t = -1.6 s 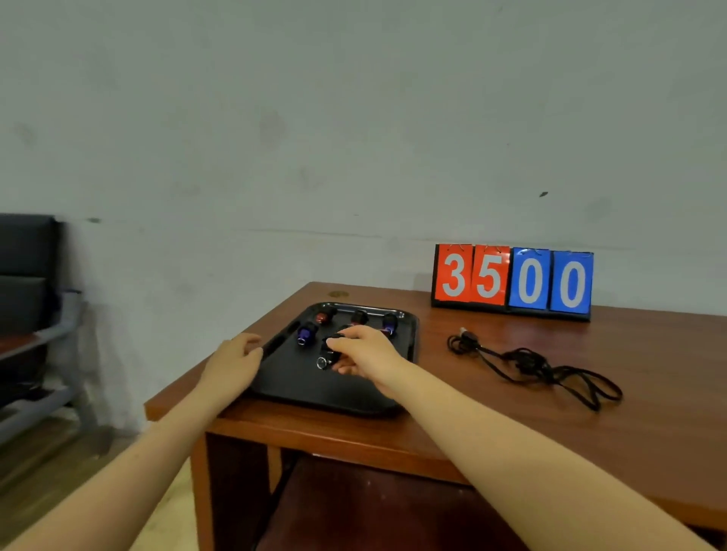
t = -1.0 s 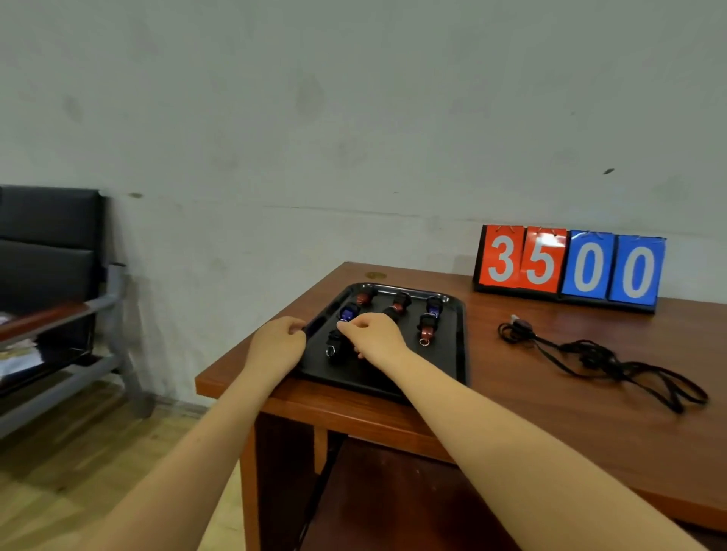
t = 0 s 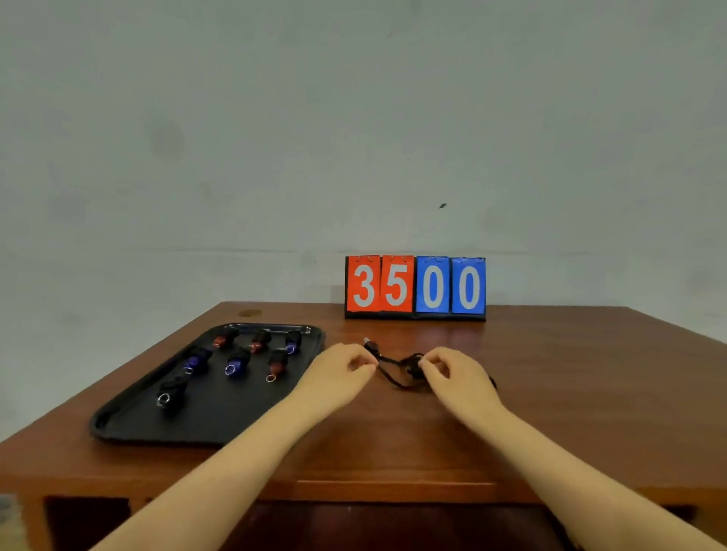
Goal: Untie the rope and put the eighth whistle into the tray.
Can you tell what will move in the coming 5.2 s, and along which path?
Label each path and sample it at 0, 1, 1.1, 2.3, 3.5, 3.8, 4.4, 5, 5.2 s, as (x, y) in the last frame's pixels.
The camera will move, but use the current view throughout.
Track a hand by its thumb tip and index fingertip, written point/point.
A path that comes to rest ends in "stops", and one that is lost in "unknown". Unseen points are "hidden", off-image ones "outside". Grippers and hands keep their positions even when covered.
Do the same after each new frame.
gray whistle with black cord: (370, 349) (374, 357) (378, 361) (362, 334) (378, 325) (359, 328) (339, 335) (386, 348) (393, 348)
black whistle with black cord: (416, 366) (416, 366) (416, 366) (478, 359) (484, 377) (434, 356) (468, 337) (458, 354) (446, 355)
left hand: (373, 361)/(382, 359) (377, 348)/(380, 351) (385, 352)/(385, 356) (349, 319)/(363, 328) (382, 295)/(388, 302) (352, 298)/(363, 300) (325, 313)/(338, 312) (406, 313)/(410, 336) (412, 319)/(415, 345)
right hand: (423, 361)/(419, 364) (436, 352)/(434, 359) (444, 351)/(444, 358) (474, 289)/(473, 303) (426, 335)/(428, 350) (428, 347)/(428, 358) (481, 314)/(471, 324) (435, 328)/(436, 340) (438, 315)/(434, 294)

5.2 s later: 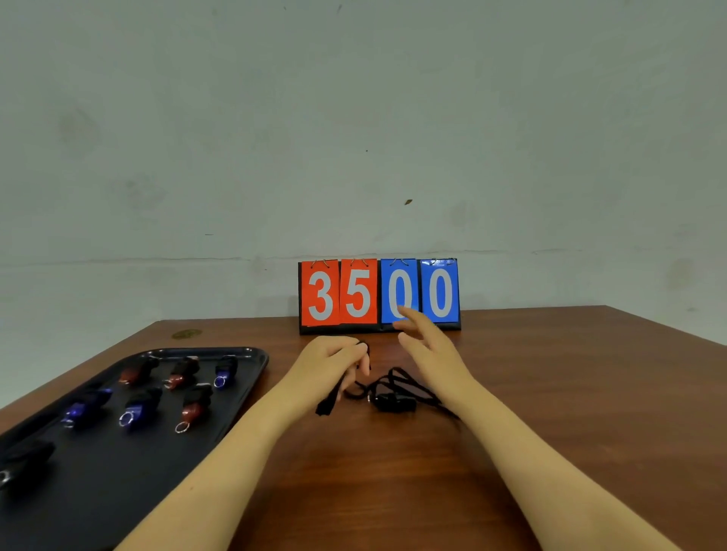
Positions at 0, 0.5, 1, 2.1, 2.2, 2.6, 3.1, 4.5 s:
gray whistle with black cord: (340, 377) (343, 368) (336, 359) (335, 348) (335, 353) (368, 354) (361, 340) (363, 339)
left hand: (363, 339)/(366, 373) (355, 329)/(352, 363) (345, 322)/(352, 352) (339, 321)/(344, 328) (340, 326)/(345, 333) (367, 333)/(375, 340) (353, 325)/(357, 322) (352, 324)/(356, 320)
right hand: (397, 331)/(392, 305) (366, 337)/(355, 355) (373, 335)/(370, 359) (361, 349)/(357, 366) (365, 345)/(360, 360) (400, 330)/(391, 338) (365, 357)/(361, 361) (373, 345)/(361, 344)

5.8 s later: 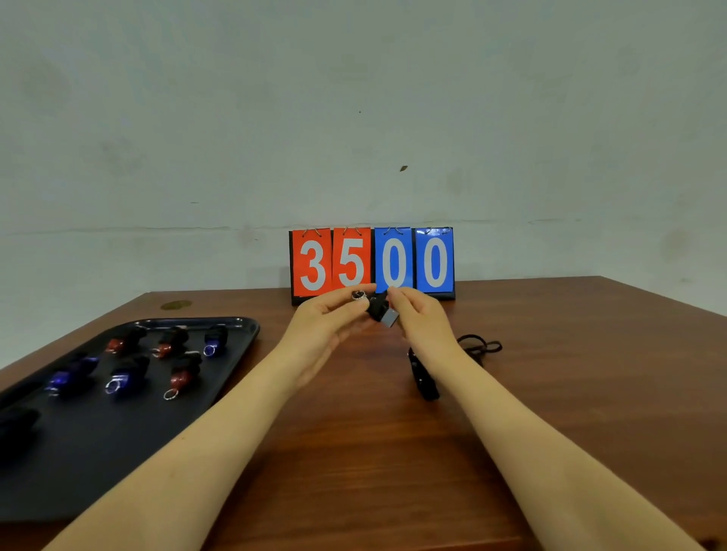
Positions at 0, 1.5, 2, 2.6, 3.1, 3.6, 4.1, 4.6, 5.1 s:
gray whistle with black cord: (379, 309) (358, 294) (342, 294) (361, 308) (363, 294) (323, 287) (332, 291) (339, 304) (373, 308)
left hand: (364, 301)/(374, 284) (340, 288)/(343, 272) (327, 286)/(330, 270) (349, 297)/(355, 283) (347, 285)/(357, 272) (309, 282)/(309, 274) (319, 289)/(322, 278) (322, 295)/(322, 280) (356, 298)/(367, 290)
right hand: (387, 287)/(381, 310) (354, 317)/(344, 332) (347, 327)/(344, 346) (375, 297)/(368, 314) (382, 288)/(387, 312) (345, 321)/(348, 333) (338, 345)/(347, 365) (345, 336)/(351, 353) (391, 291)/(383, 310)

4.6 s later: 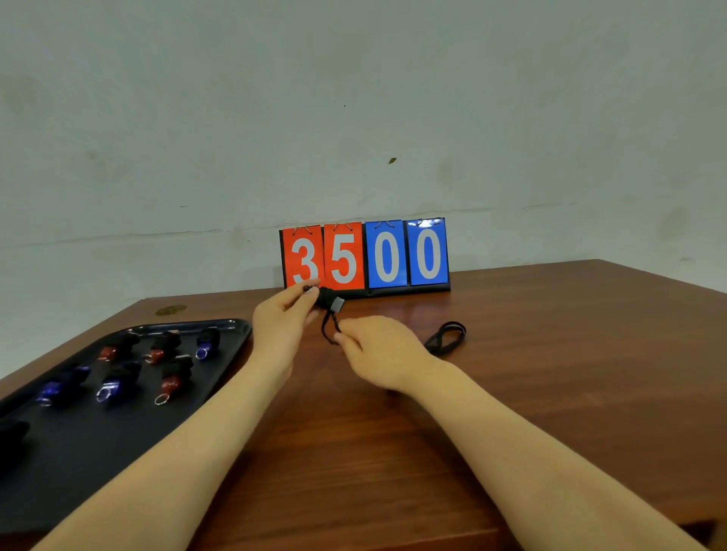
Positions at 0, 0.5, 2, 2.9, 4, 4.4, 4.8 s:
gray whistle with black cord: (327, 300) (360, 303) (339, 310) (345, 306) (340, 311) stops
left hand: (310, 292)/(310, 277) (343, 293)/(353, 285) (331, 288)/(344, 301) (340, 295)/(348, 302) (337, 290)/(356, 302) (336, 291)/(355, 305) (336, 296)/(354, 308)
right hand: (334, 332)/(341, 349) (379, 285)/(371, 304) (353, 307)/(349, 301) (356, 296)/(346, 293) (355, 300)/(343, 296) (355, 294)/(343, 306) (349, 303)/(340, 313)

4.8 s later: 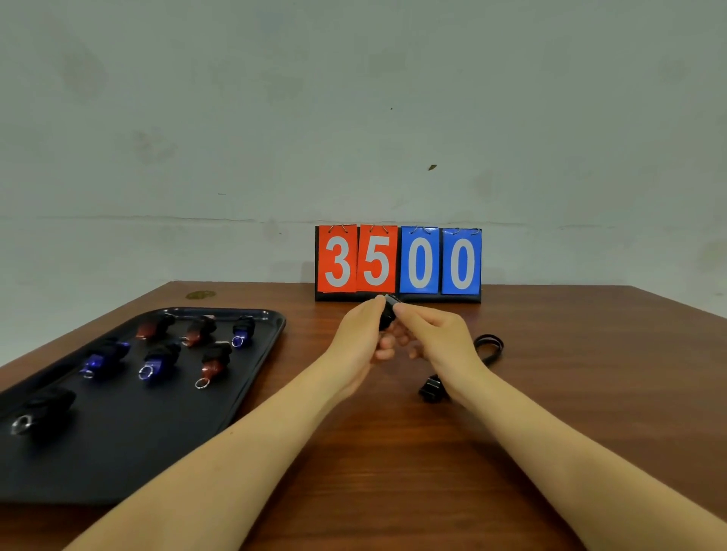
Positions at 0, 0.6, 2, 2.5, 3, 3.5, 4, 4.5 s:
gray whistle with black cord: (387, 312) (416, 300) (113, 419) (122, 411) stops
black whistle with black cord: (434, 389) (434, 389) (434, 389) (434, 389) (434, 389) (445, 380) (411, 332) (414, 323)
left hand: (383, 298)/(400, 312) (390, 292)/(394, 296) outside outside (306, 383)/(330, 380) (456, 376)/(453, 368) (407, 325)/(413, 318) (409, 319)/(415, 311)
right hand: (397, 306)/(386, 316) (416, 295)/(418, 282) (123, 389)/(128, 399) (127, 378)/(169, 366) (423, 335)/(405, 341) (474, 359)/(468, 351) (439, 349)/(450, 368) (426, 365)/(424, 363)

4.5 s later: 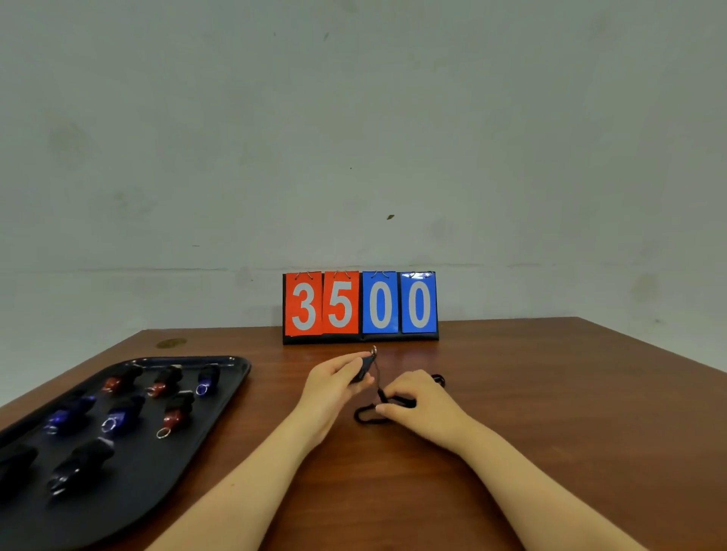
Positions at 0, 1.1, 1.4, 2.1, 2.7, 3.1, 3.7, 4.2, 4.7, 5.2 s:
black whistle with black cord: (365, 365) (334, 367) (352, 350) (380, 369) (380, 381) (382, 371) (366, 376) (378, 386) (382, 361) (376, 375)
left hand: (358, 362)/(366, 353) (329, 352)/(329, 344) (349, 339)/(353, 331) (371, 357)/(376, 348) (376, 364)/(380, 352) (372, 361)/(374, 348) (362, 362)/(361, 349) (377, 371)/(382, 358) (371, 356)/(377, 346) (372, 360)/(372, 348)
right hand: (372, 405)/(373, 402) (469, 362)/(482, 365) (416, 363)/(425, 337) (402, 376)/(392, 384) (400, 360)/(390, 365) (393, 379)/(380, 387) (373, 385)/(370, 401) (399, 366)/(392, 379) (397, 372)/(395, 399) (363, 401)/(364, 412)

